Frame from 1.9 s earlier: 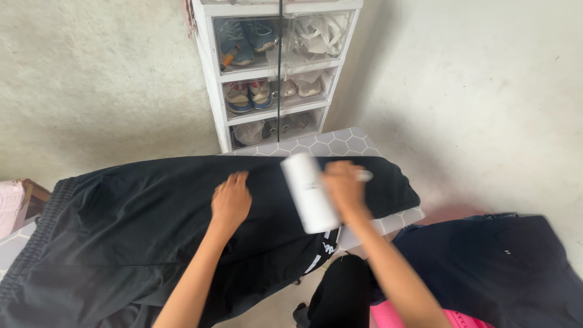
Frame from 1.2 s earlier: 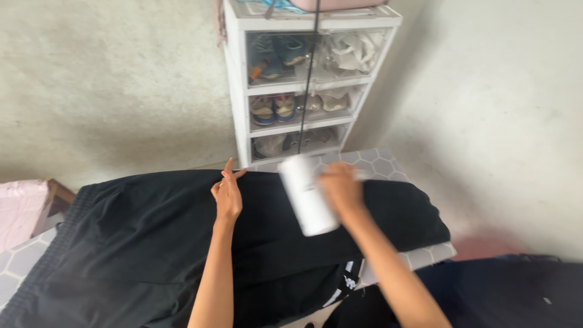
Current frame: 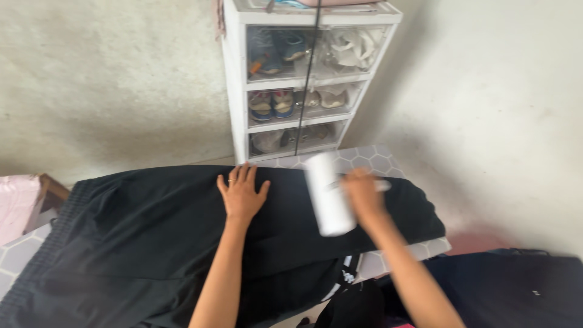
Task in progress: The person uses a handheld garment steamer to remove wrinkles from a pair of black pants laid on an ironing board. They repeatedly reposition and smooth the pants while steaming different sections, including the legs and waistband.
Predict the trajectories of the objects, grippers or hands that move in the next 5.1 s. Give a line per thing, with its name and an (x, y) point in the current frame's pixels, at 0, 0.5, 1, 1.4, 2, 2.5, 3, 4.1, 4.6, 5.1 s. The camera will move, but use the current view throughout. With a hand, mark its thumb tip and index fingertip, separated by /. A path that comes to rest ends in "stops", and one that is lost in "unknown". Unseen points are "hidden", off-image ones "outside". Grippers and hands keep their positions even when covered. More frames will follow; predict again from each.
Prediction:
white lint roller: (330, 194) (414, 205) (325, 172) (325, 168) (324, 169) (326, 171) (329, 175) (289, 202) (285, 193) (382, 183)
black track pants: (196, 239) (197, 240) (183, 241) (188, 237) (172, 243) (167, 248) (165, 243) (175, 242) stops
left hand: (267, 183)/(253, 165) (271, 182)/(253, 169) (185, 182)/(167, 152) (295, 250)/(284, 237) (239, 229)/(243, 218) (240, 231)/(234, 223) (237, 193)/(232, 176) (205, 183)/(203, 167) (200, 192)/(196, 168) (202, 191)/(193, 167)
right hand: (349, 187)/(348, 184) (435, 204)/(429, 201) (345, 172)/(342, 171) (345, 169)/(341, 167) (344, 171)/(341, 169) (345, 172)/(343, 170) (346, 169)/(343, 169) (306, 192)/(308, 187) (304, 185)/(305, 183) (401, 179)/(398, 177)

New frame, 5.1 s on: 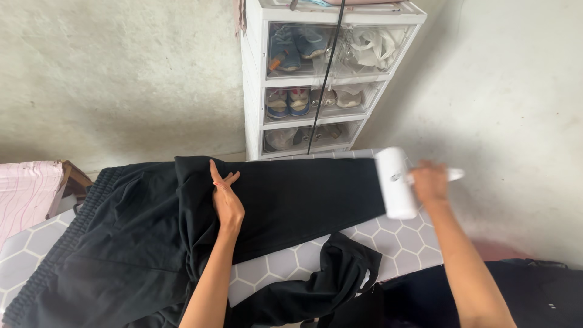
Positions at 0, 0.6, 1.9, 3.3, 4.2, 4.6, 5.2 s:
white lint roller: (396, 183) (317, 179) (333, 200) (343, 186) (277, 212) (406, 177) (378, 182)
black track pants: (191, 233) (194, 232) (197, 236) (207, 227) (199, 228) (197, 231) (204, 231)
left hand: (219, 183)/(209, 161) (227, 181)/(212, 159) (260, 184)/(253, 159) (286, 173)/(278, 159) (211, 167)/(237, 147) (216, 167)/(238, 149) (270, 165)/(265, 153)
right hand: (416, 179)/(412, 178) (331, 171)/(334, 169) (347, 186)/(346, 183) (352, 180)/(350, 178) (295, 196)/(292, 194) (425, 173)/(425, 176) (393, 180)/(393, 182)

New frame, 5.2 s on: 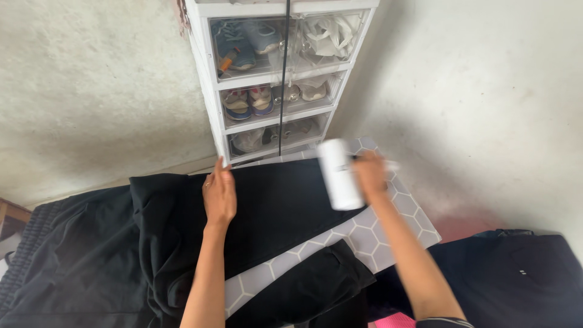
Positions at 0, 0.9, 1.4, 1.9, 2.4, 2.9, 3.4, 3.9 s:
white lint roller: (341, 174) (354, 150) (347, 135) stops
black track pants: (164, 251) (130, 291) (118, 313) (137, 325) (483, 273) outside (515, 278) (484, 277)
left hand: (226, 172)/(221, 158) (250, 293)/(260, 271) outside (21, 327)/(27, 312) (413, 185)/(417, 177) (553, 186)/(547, 184) (500, 202)/(503, 191) (440, 257)/(444, 240)
right hand: (358, 168)/(358, 170) (358, 164)/(367, 145) (151, 210)/(163, 184) (254, 188)/(260, 181) outside outside outside (490, 303)/(508, 302)

